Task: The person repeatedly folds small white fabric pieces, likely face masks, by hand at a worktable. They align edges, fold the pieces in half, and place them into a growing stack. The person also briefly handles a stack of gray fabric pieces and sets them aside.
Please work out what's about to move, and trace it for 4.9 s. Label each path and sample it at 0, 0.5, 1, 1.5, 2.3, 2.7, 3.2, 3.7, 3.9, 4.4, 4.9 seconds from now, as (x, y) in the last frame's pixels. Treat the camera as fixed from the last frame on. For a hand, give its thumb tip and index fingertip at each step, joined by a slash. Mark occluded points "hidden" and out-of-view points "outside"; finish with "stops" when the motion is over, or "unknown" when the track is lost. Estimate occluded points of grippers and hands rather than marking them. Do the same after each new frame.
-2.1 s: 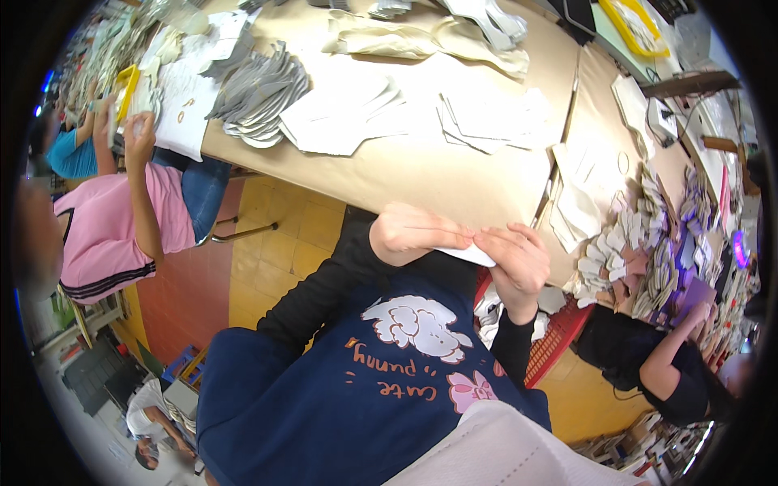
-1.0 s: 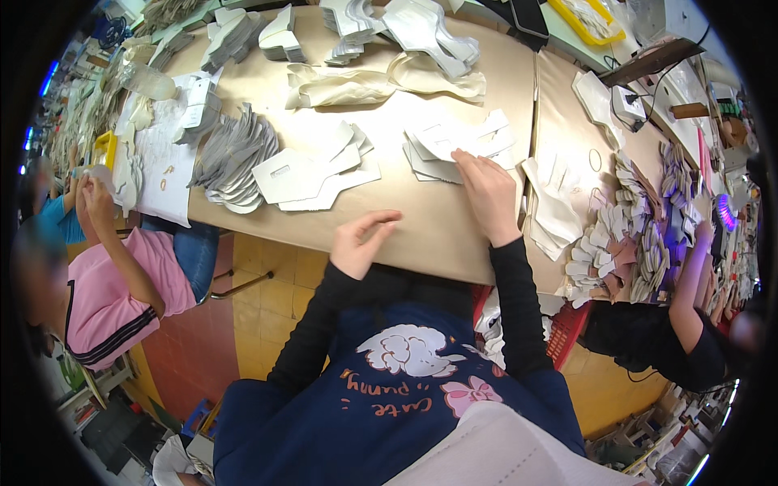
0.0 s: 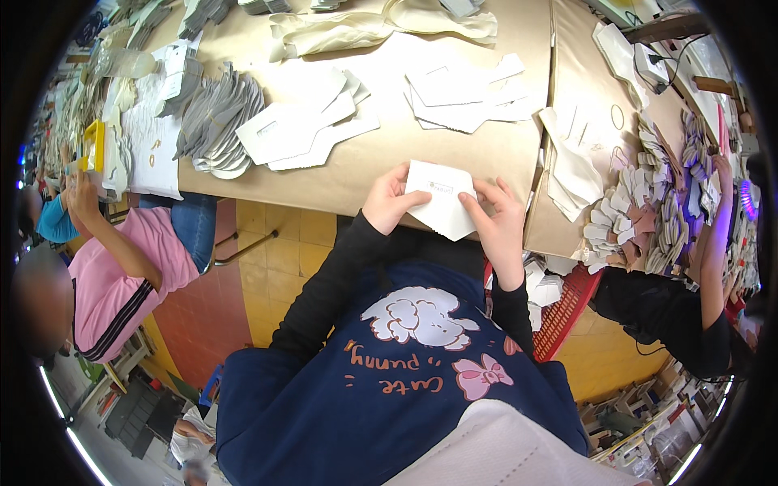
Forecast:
white slotted fabric piece: (446, 199) (474, 189) (464, 195) (457, 188) (452, 201) (505, 228) (515, 181) stops
cream rectangle of tape: hidden hidden hidden hidden (444, 193) (426, 180) (433, 188) (455, 191) (451, 192) (457, 210) (391, 159)
small white printed label: (441, 187) hidden hidden hidden hidden hidden (432, 191) (446, 208) (447, 208) (468, 220) (552, 236)
left hand: (428, 195)/(431, 168) (448, 211)/(462, 188) (440, 210)/(449, 196) (434, 212)/(436, 204) (432, 194)/(440, 190) (392, 174)/(405, 177) (407, 187)/(423, 184) (432, 207)/(439, 205) (432, 205)/(440, 204) (446, 197)/(448, 197) (381, 155)/(381, 155)
right hand: (464, 194)/(466, 183) (454, 209)/(456, 203) (457, 215)/(444, 210) (446, 216)/(445, 212) (457, 219)/(445, 221) (567, 241)/(550, 251) (450, 213)/(472, 212) (436, 221)/(457, 217) (440, 219)/(456, 217) (476, 224)/(478, 229) (550, 245)/(544, 250)

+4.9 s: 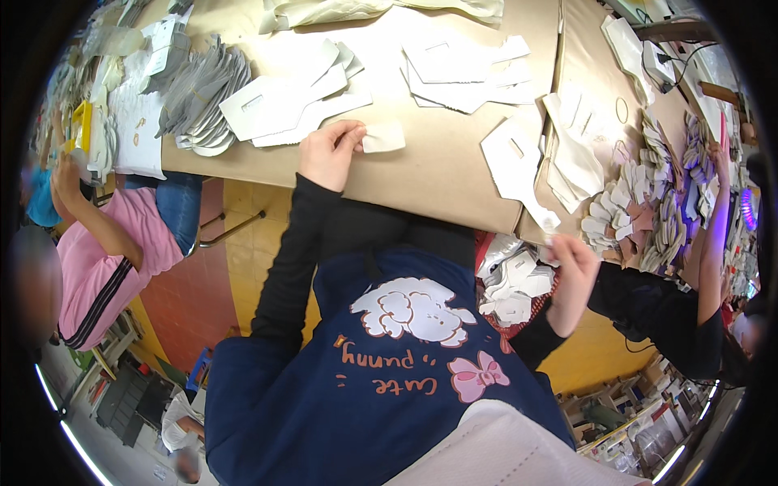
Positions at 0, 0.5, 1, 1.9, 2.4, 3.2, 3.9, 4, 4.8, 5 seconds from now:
cream rectangle of tape: (383, 137) (421, 163) stops
small white printed label: (550, 227) (527, 214) (478, 200) (442, 192) (435, 196) (446, 194) (435, 192) (437, 201) (436, 224) (438, 229)
left hand: (372, 133)/(373, 133) (408, 172)/(405, 144) (437, 210)/(447, 170) (418, 190)/(429, 181) (419, 190)/(422, 183) (429, 192)/(438, 191) (425, 177)/(429, 181) (428, 182)/(433, 187) (434, 201)/(435, 224) (435, 203)/(435, 227)
right hand: (548, 236)/(540, 241) (530, 223)/(528, 234) (484, 213)/(486, 218) (448, 197)/(451, 187) (452, 200)/(452, 193) (445, 200)/(447, 198) (441, 203)/(443, 201) (439, 203)/(444, 207) (449, 215)/(450, 229) (452, 210)/(449, 231)

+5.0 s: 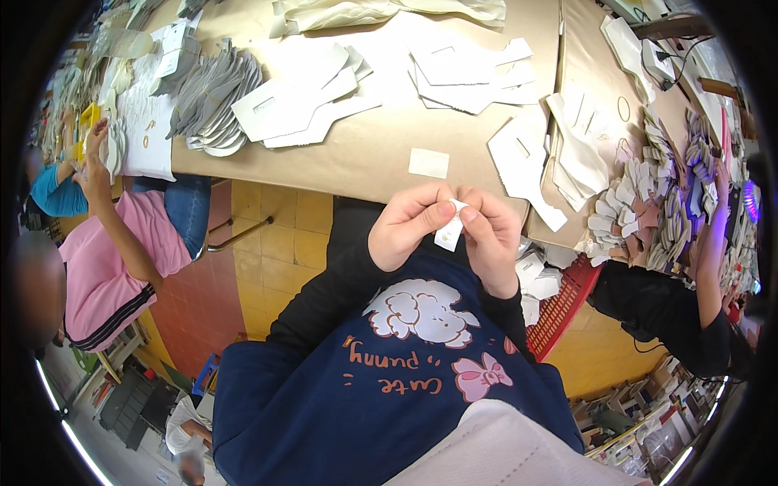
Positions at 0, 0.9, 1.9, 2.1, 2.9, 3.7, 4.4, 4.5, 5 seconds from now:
small white printed label: (450, 226) (458, 214) (438, 214) (442, 192) (433, 187) (431, 169) stops
left hand: (447, 201)/(447, 225) (446, 204)/(441, 223) (433, 207)/(431, 213) (426, 198)/(432, 189) (415, 184)/(415, 178) (415, 166)/(411, 150) stops
right hand: (463, 207)/(461, 229) (467, 209)/(452, 225) (451, 203)/(450, 208) (453, 197)/(448, 192) (446, 191)/(444, 186) (447, 172)/(449, 176) stops

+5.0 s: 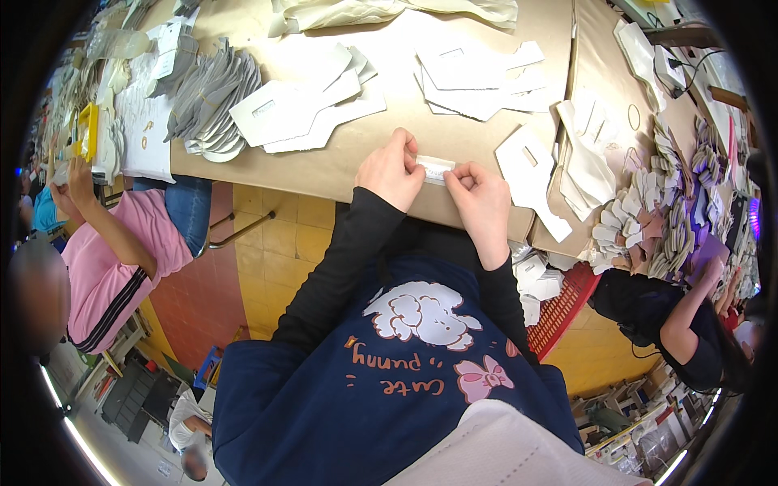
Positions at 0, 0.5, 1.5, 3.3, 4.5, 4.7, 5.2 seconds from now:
white slotted fabric piece: (528, 173) (528, 173) (528, 173) (442, 192) (441, 184) stops
left hand: (415, 167)/(409, 152) (415, 167)/(411, 153) (411, 191)/(421, 173) (411, 191)/(405, 175) (412, 183)/(407, 179) stops
right hand: (449, 175)/(455, 180) (449, 174)/(456, 179) (447, 189)/(447, 163) (469, 190)/(467, 182) unknown

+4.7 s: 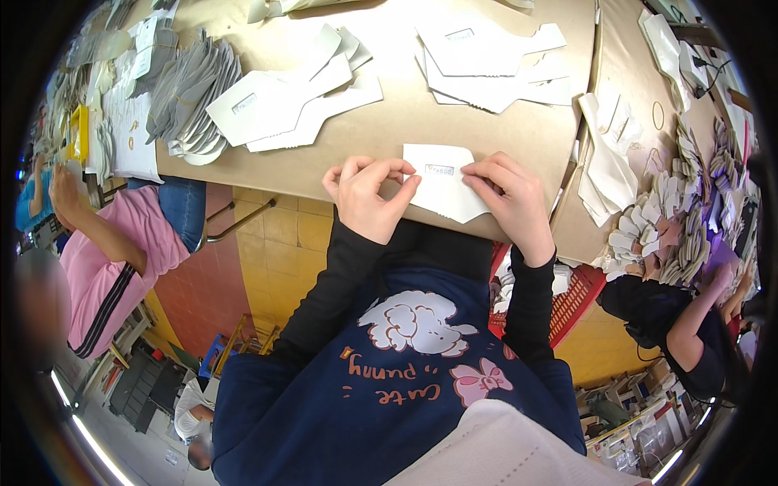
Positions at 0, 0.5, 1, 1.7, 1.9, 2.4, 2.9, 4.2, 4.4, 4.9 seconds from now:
white slotted fabric piece: (446, 182) (446, 182) (445, 182) (446, 183) (446, 183) (442, 185) (442, 182) (431, 175) (458, 194) (280, 100)
small white printed label: (440, 170) (440, 170) (440, 170) (440, 170) (440, 170) (440, 170) (440, 170) (440, 170) (442, 177) (267, 99)
left hand: (414, 179)/(408, 176) (414, 179)/(409, 175) (414, 179)/(409, 175) (415, 177)/(412, 175) (412, 179)/(415, 172) (410, 185)/(429, 178) (406, 195)/(428, 175) (407, 176)/(393, 135) (412, 180)/(405, 150) (319, 159)/(307, 150)
right hand: (471, 180)/(470, 172) (469, 179)/(469, 170) (469, 180)/(469, 169) (469, 180)/(468, 167) (471, 178)/(466, 162) (471, 191)/(452, 173) (454, 204)/(450, 171) (410, 195)/(440, 148) (425, 236)/(423, 217) (432, 210)/(437, 204)

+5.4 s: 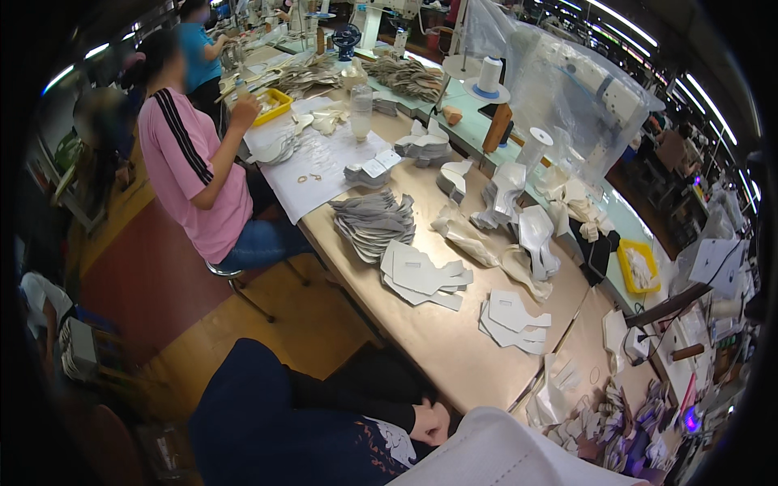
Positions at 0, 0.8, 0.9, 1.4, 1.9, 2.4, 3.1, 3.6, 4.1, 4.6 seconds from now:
white slotted fabric piece: (512, 313) (512, 313) (512, 313) (512, 313) (512, 313) (512, 313) (503, 308) (494, 344) (465, 384) (460, 383)
left hand: (428, 443)/(423, 434) (372, 366)/(368, 353) (374, 365)/(369, 355) (364, 348)/(361, 342) (403, 422)/(402, 417) (436, 368)/(434, 366) (432, 368)/(430, 368) (435, 371)/(434, 370) (435, 385)/(440, 372) (440, 388)/(447, 370)
right hand: (420, 392)/(424, 388) (342, 327)/(342, 326) (343, 327)/(344, 325) (346, 329)/(345, 328) (400, 384)/(392, 381) (524, 397)/(532, 387) (490, 327)/(521, 303) (473, 366)/(518, 347) (459, 407)/(478, 393) (453, 399)/(466, 386)

